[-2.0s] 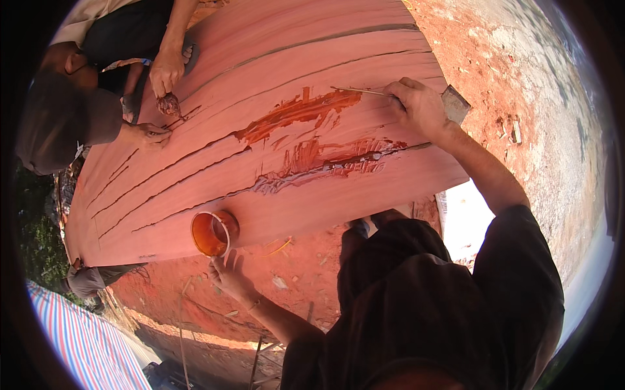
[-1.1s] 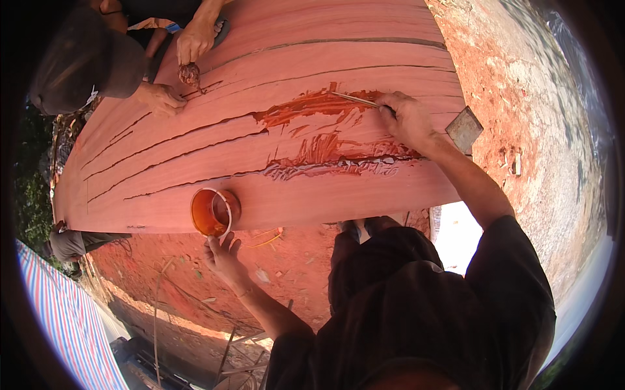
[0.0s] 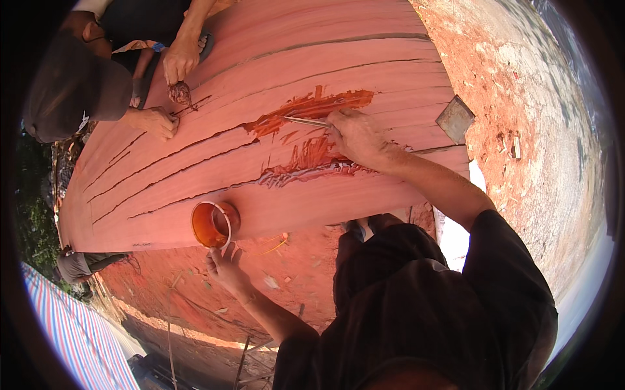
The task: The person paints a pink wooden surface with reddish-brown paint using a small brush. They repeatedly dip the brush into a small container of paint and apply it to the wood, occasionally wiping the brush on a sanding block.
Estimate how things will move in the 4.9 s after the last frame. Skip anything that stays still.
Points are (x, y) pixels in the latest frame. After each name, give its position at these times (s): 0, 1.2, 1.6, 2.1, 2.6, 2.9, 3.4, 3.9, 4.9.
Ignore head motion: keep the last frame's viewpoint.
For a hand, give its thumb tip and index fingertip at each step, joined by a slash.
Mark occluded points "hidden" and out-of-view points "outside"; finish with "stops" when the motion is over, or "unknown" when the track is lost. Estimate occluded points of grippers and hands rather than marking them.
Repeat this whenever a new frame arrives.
flat wooden paint stick: (312, 122) (343, 116) (330, 114) (358, 119) (300, 128) (285, 127) (286, 123) (364, 125) (380, 168)
right hand: (338, 129)/(336, 123) (367, 119)/(362, 117) (354, 118)/(351, 114) (383, 122)/(379, 120) (323, 129)/(317, 124) (308, 129)/(303, 124) (310, 126)/(307, 122) (390, 143)/(385, 135) (404, 180)/(400, 172)

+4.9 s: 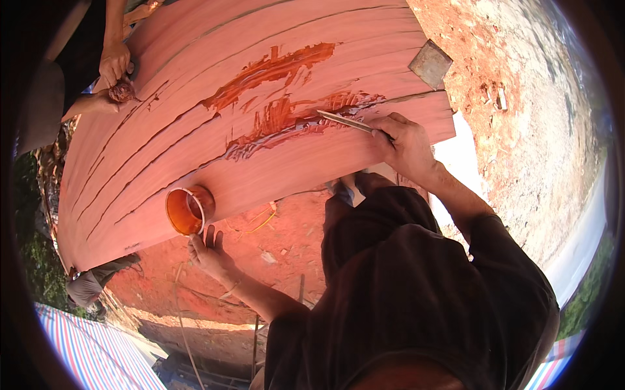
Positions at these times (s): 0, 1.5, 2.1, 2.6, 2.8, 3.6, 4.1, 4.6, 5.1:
flat wooden paint stick: (352, 123) (309, 141) (381, 139) (382, 129) (388, 129) (388, 131) (390, 126) (396, 121) (386, 112)
right hand: (380, 133)/(375, 124) (341, 152)/(335, 144) (407, 153)/(404, 148) (406, 147)/(405, 139) (412, 147)/(410, 139) (412, 145)/(411, 138) (414, 143)/(412, 137) (421, 140)/(417, 135) (416, 129)/(412, 118)

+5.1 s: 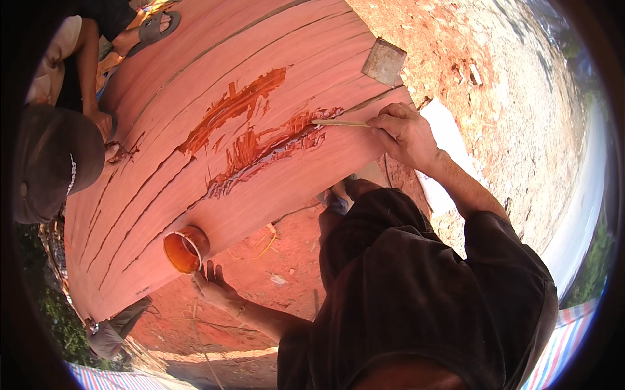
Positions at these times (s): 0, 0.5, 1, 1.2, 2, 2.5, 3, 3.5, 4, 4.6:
flat wooden paint stick: (347, 123) (333, 121) (362, 117) (361, 117) (360, 132) (339, 153) (365, 131) (365, 130) (337, 149) (332, 134)
left hand: (191, 270)/(192, 267) (191, 270)/(192, 267) (191, 270)/(192, 267) (191, 271)/(193, 267) (190, 270)/(192, 267) (191, 270)/(193, 266) (192, 270)/(195, 267) (194, 268)/(196, 265) (191, 267)/(197, 263) (187, 269)/(201, 253)
right hand: (381, 132)/(374, 122) (370, 121)/(361, 115) (396, 125)/(389, 117) (395, 129)/(389, 121) (391, 144)/(388, 136) (374, 163)/(369, 157) (390, 144)/(388, 138) (384, 145)/(384, 145) (362, 161)/(354, 158) (356, 148)/(349, 143)

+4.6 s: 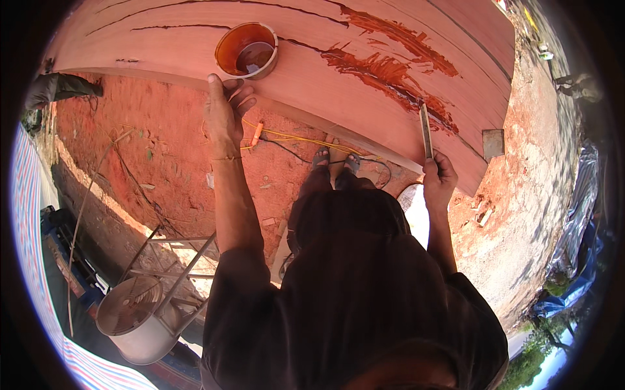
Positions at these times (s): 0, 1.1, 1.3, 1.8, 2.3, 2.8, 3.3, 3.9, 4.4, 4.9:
flat wooden paint stick: (427, 135) (327, 136) (309, 166) (263, 230) (283, 266) (282, 280) (274, 285) (258, 290) (215, 285) (223, 223)
left hand: (212, 76)/(235, 82) (347, 159)/(349, 163) (317, 170)/(320, 175) (266, 227)/(269, 231) (284, 262)/(287, 264) (284, 277)/(289, 279) (276, 282)/(282, 282) (260, 288)/(265, 287) (223, 291)/(228, 285) (240, 233)/(242, 223)
right hand: (430, 159)/(428, 152) (349, 171)/(351, 147) (360, 190)/(354, 160) (473, 364)/outside (242, 340)/(187, 354) (240, 346)/(229, 351) (230, 383)/outside outside (214, 371)/(204, 352) (254, 239)/(252, 238)

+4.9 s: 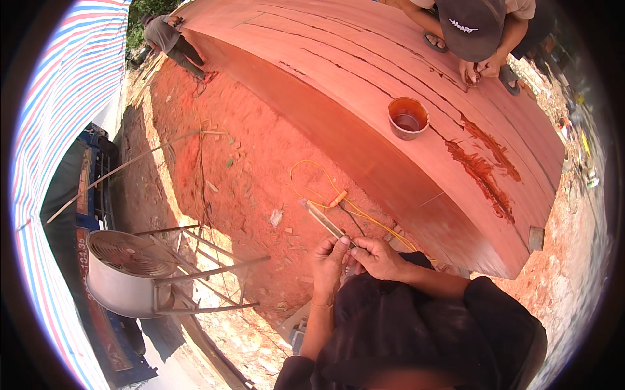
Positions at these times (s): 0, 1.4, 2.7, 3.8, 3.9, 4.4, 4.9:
flat wooden paint stick: (332, 227) (426, 176) (279, 120) (262, 83) (268, 87) (289, 87) (285, 78)
small plastic tub of reddish-brown paint: (408, 118) (411, 117) (247, 120) (237, 53) (238, 51) (243, 51) (254, 49)
left hand: (345, 240)/(348, 235) (405, 124)/(404, 131) (240, 137)/(241, 139) (222, 56)/(232, 54) (223, 53)/(234, 51) (228, 51)/(241, 52) (239, 50)/(251, 50)
right hand: (351, 251)/(346, 253) (421, 201)/(415, 197) (289, 132)/(285, 138) (258, 94)/(259, 91) (261, 96)/(264, 94) (279, 99)/(286, 94) (278, 88)/(284, 84)

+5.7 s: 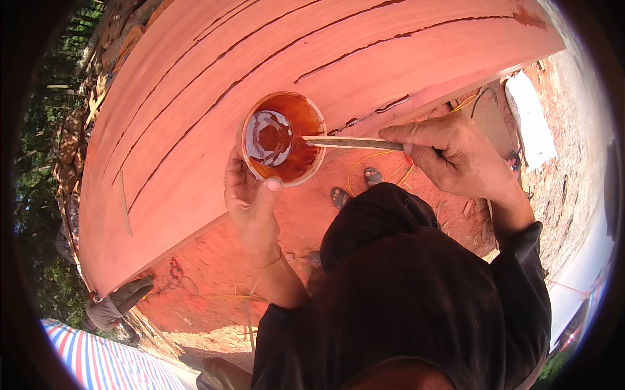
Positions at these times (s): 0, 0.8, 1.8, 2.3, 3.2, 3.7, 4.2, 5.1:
flat wooden paint stick: (356, 143) (341, 154) (372, 141) (389, 135) (385, 136) (387, 132) (374, 140) (380, 142)
small plastic tub of reddish-brown paint: (284, 138) (294, 141) (269, 147) (262, 152) (261, 153) (260, 153) (258, 155) (258, 150)
left hand: (280, 176)/(245, 142) (287, 179)/(256, 145) (261, 181)/(243, 160) (252, 184)/(240, 165) (248, 186)/(239, 165) (247, 187)/(238, 165) (245, 188)/(236, 167) (244, 182)/(236, 162)
right hand: (419, 148)/(392, 135) (390, 150)/(365, 150) (412, 150)/(396, 147) (428, 145)/(410, 138) (433, 155)/(420, 141) (433, 146)/(423, 138) (427, 153)/(414, 141) (426, 158)/(416, 146)

